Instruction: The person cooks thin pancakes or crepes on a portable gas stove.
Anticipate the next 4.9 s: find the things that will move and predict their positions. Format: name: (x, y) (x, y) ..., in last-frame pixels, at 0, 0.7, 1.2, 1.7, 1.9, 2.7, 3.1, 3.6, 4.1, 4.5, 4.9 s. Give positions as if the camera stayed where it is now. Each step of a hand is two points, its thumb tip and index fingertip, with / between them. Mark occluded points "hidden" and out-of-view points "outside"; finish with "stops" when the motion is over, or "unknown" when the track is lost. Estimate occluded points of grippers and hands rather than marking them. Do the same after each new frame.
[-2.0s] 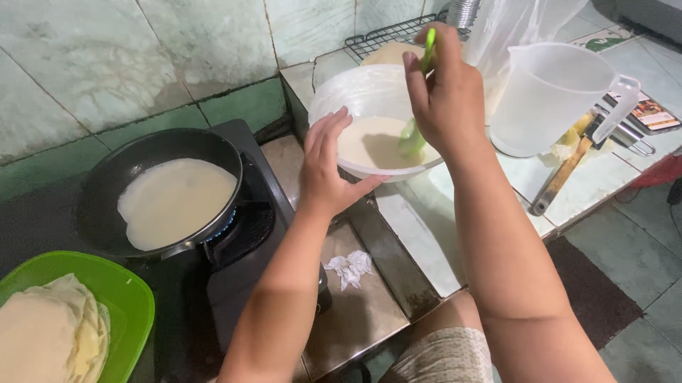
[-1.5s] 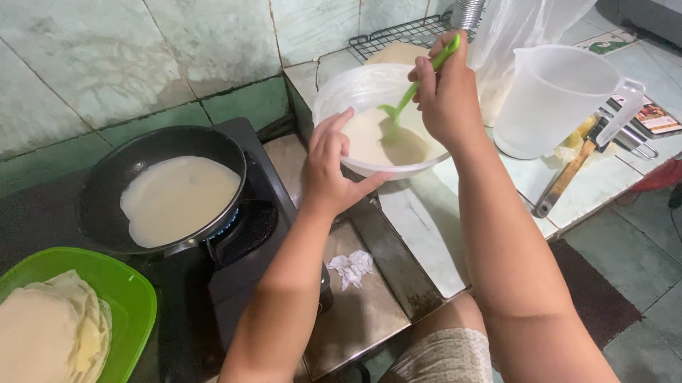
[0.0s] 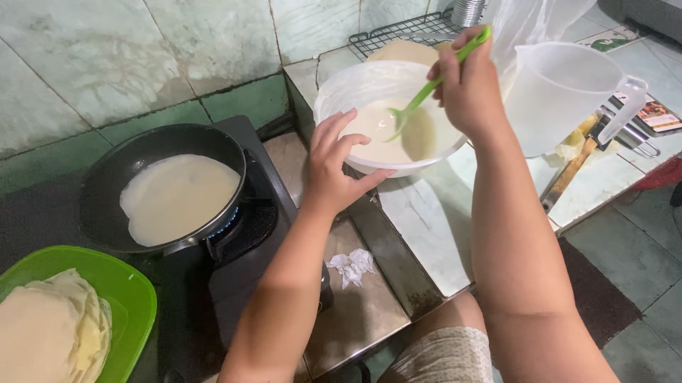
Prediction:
green plastic ladle: (432, 85) (445, 79) (386, 82) (388, 105) (427, 91) (427, 96) (434, 77) (426, 96) (427, 85) (420, 100) (432, 83)
white plastic mixing bowl: (392, 118) (394, 117) (390, 116) (389, 118) (390, 119) (405, 121) (400, 121) (410, 123) (401, 126) (406, 124) (400, 126)
left hand: (389, 166)/(362, 147) (391, 169)/(351, 120) (387, 170)/(319, 112) (382, 170)/(323, 125) (392, 170)/(328, 124) (387, 183)/(335, 124) (391, 210)/(348, 139) (389, 198)/(344, 131) (384, 227)/(356, 157) (377, 205)/(340, 135) (373, 241)/(352, 149)
right hand: (448, 50)/(461, 42) (453, 39)/(470, 26) (368, 87)/(388, 70) (397, 81)/(404, 65) (431, 57)/(441, 47) (440, 56)/(450, 40) (429, 50)/(451, 27) (442, 62)/(454, 51) (420, 56)/(441, 36) (439, 66)/(452, 52) (433, 58)/(453, 42)

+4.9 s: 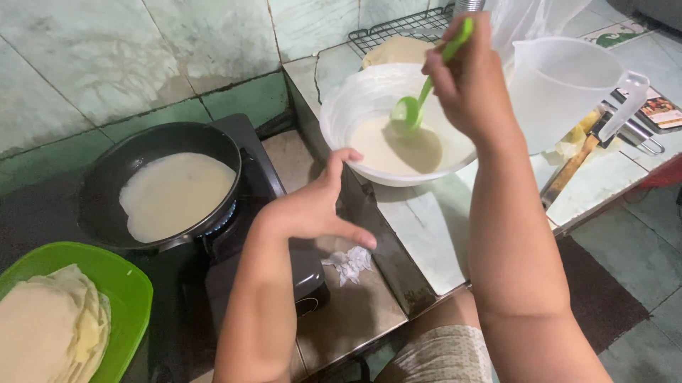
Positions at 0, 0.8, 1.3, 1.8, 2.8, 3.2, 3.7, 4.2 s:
green plastic ladle: (430, 80) (419, 93) (389, 87) (422, 87) (417, 83) (414, 99) (451, 91) (458, 92)
white plastic mixing bowl: (399, 123) (387, 122) (385, 124) (389, 127) (387, 128) (393, 118) stops
left hand: (370, 240)/(350, 147) (366, 190)/(319, 123) (368, 231)/(344, 157) (363, 206)/(327, 135) (357, 213)/(334, 156) (377, 193)/(335, 128) (380, 177)/(329, 130) (386, 177)/(331, 137)
right hand: (432, 53)/(451, 37) (434, 55)/(448, 46) (404, 64)/(419, 50) (440, 53)/(457, 43) (433, 54)/(446, 40) (442, 60)/(450, 49) (468, 46)/(488, 27) (471, 57)/(490, 40)

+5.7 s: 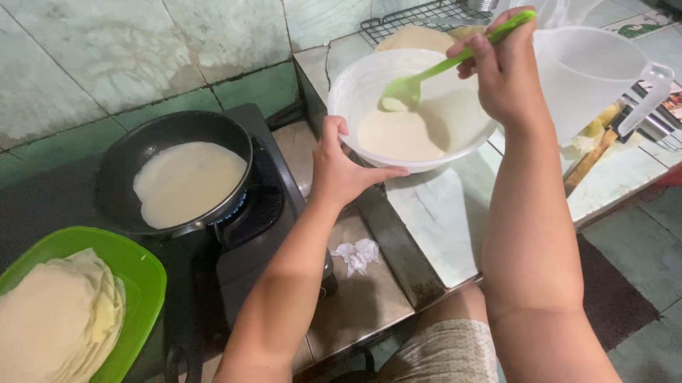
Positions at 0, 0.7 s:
green plastic ladle: (442, 67) (443, 96)
right hand: (483, 37)/(498, 31) (479, 52)/(491, 45)

